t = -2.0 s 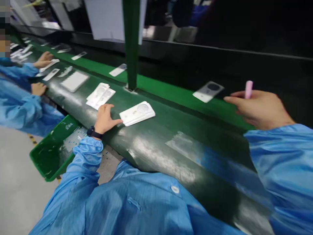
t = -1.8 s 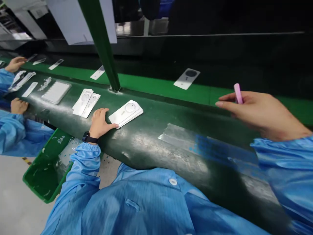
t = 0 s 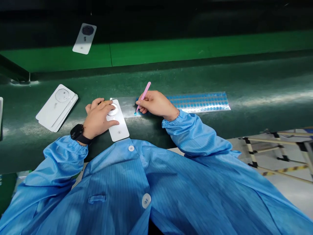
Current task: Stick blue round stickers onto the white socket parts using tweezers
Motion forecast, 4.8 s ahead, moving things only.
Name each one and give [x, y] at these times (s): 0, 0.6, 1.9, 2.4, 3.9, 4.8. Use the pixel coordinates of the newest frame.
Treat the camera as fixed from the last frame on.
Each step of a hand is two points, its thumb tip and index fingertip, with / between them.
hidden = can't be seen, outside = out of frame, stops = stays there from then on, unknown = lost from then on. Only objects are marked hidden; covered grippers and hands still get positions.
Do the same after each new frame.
pink tweezers: [143, 97] [129, 89] [121, 91] stops
blue round sticker: [135, 114] [123, 111] [118, 112] stops
left hand: [117, 122]/[115, 111] [117, 125]/[114, 113] [115, 126]/[111, 118] [115, 125]/[111, 118] [114, 124]/[115, 116] [115, 124]/[117, 116]
right hand: [135, 104]/[137, 106] [119, 96]/[125, 99] [112, 99]/[118, 103] stops

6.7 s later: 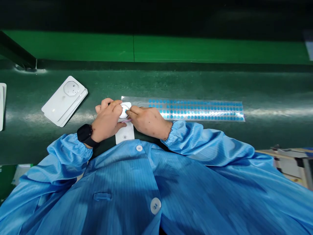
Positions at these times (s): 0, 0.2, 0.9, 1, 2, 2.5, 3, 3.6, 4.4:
pink tweezers: [126, 119] [125, 119] [127, 117] [127, 117] [154, 31] [189, 80] [165, 81] [162, 83] [152, 91]
white panel with round socket: [125, 123] [124, 124] [124, 124] [124, 124] [122, 22] stops
white panel with round socket: [64, 99] [64, 99] [64, 99] [64, 99] [64, 99] [62, 97] [95, 108] [127, 118] [131, 121]
blue round sticker: hidden hidden hidden hidden hidden hidden hidden [147, 99] [137, 109]
left hand: [122, 124]/[122, 115] [121, 124]/[122, 113] [123, 123]/[122, 108] [124, 123]/[122, 108] unknown
right hand: [131, 116]/[127, 116] [131, 115]/[126, 115] [129, 116]/[127, 115] [130, 115]/[128, 115] [139, 50]/[144, 46] [175, 72]/[172, 85] [151, 86]/[156, 89] [150, 88]/[153, 91] [139, 96]/[142, 101]

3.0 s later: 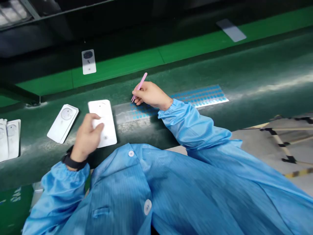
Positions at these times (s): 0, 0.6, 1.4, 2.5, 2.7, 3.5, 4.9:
pink tweezers: [139, 87] [139, 89] [132, 98] [131, 98] stops
white panel with round socket: [89, 122] [118, 125] [123, 127] stops
blue round sticker: hidden [132, 105] [124, 116] stops
right hand: [131, 94]/[134, 96] [132, 95]/[134, 97] [124, 104]/[126, 107] [123, 105]/[126, 108] [123, 105]/[126, 107] [123, 105]/[125, 107] [123, 105]/[123, 107]

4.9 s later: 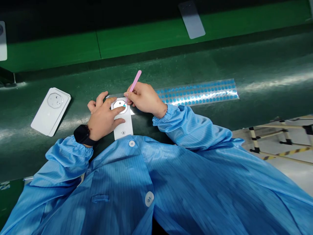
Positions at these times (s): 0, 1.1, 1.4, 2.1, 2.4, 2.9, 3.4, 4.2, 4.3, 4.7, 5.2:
pink tweezers: [133, 86] [130, 111] [126, 115] [126, 114] [125, 114] [124, 112] [147, 42] [131, 11] [127, 54] [154, 76] [148, 80]
white panel with round socket: [122, 119] [122, 119] [121, 119] [120, 120] [119, 120] [121, 120] [86, 66] [36, 40] stops
white panel with round socket: [192, 19] [192, 19] [192, 19] [192, 19] [192, 19] [192, 19] [192, 19] [114, 33] [105, 75] [119, 121] [126, 119]
blue round sticker: [124, 106] [124, 106] hidden hidden hidden hidden [87, 52] hidden hidden hidden hidden
left hand: [120, 119]/[123, 110] [121, 117]/[123, 110] [121, 118]/[121, 108] [123, 119]/[120, 105] [123, 119]/[118, 104] [123, 119]/[117, 102] [85, 62]/[78, 47] [84, 67]/[71, 60] [96, 71]/[80, 61] [118, 109]/[111, 93] [124, 116]/[124, 104]
right hand: [124, 93]/[125, 96] [133, 108]/[126, 108] [129, 111]/[124, 109] [129, 112]/[125, 110] [129, 111]/[127, 111] [125, 111]/[125, 110] [138, 59]/[137, 55] [130, 42]/[122, 43] [124, 71]/[115, 70] [141, 76]/[143, 85] [137, 89]/[140, 89]

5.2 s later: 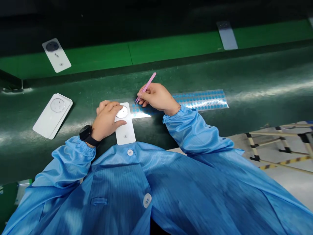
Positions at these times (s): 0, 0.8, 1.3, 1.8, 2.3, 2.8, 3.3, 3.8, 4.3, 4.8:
pink tweezers: [145, 88] [146, 86] [134, 91] stops
blue round sticker: hidden [133, 107] [125, 110] stops
right hand: [135, 95]/[138, 96] [131, 93]/[137, 97] [124, 99]/[127, 102] stops

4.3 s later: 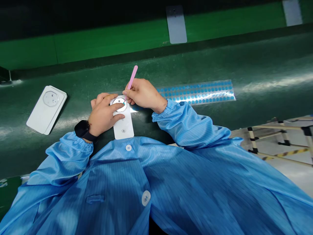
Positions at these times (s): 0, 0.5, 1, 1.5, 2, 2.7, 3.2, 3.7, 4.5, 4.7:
pink tweezers: [131, 82] [130, 82] [141, 72] [126, 114] [126, 113] [125, 106] [99, 20] [108, 25] [146, 79] [144, 82]
white panel with round socket: [122, 117] [123, 117] [123, 117] [121, 118] [121, 118] [121, 118] [78, 44] [46, 25] stops
white panel with round socket: [177, 24] [177, 24] [177, 24] [177, 24] [177, 24] [177, 24] [177, 24] [104, 10] [120, 117] [122, 117]
blue round sticker: [124, 104] [124, 104] hidden hidden hidden hidden [87, 35] hidden hidden hidden
left hand: [121, 115]/[123, 108] [121, 114]/[123, 108] [120, 115]/[122, 107] [124, 114]/[120, 105] [124, 115]/[120, 105] [123, 115]/[118, 103] [79, 84]/[64, 80] [73, 83]/[62, 81] [115, 111]/[113, 93] [117, 111]/[116, 96]
right hand: [121, 92]/[124, 94] [121, 92]/[124, 94] [133, 84]/[128, 89] [128, 111]/[123, 106] [127, 111]/[124, 108] [126, 110]/[125, 106] [95, 39]/[94, 41] [115, 32]/[114, 28] [134, 83]/[137, 90] [132, 93]/[135, 92]

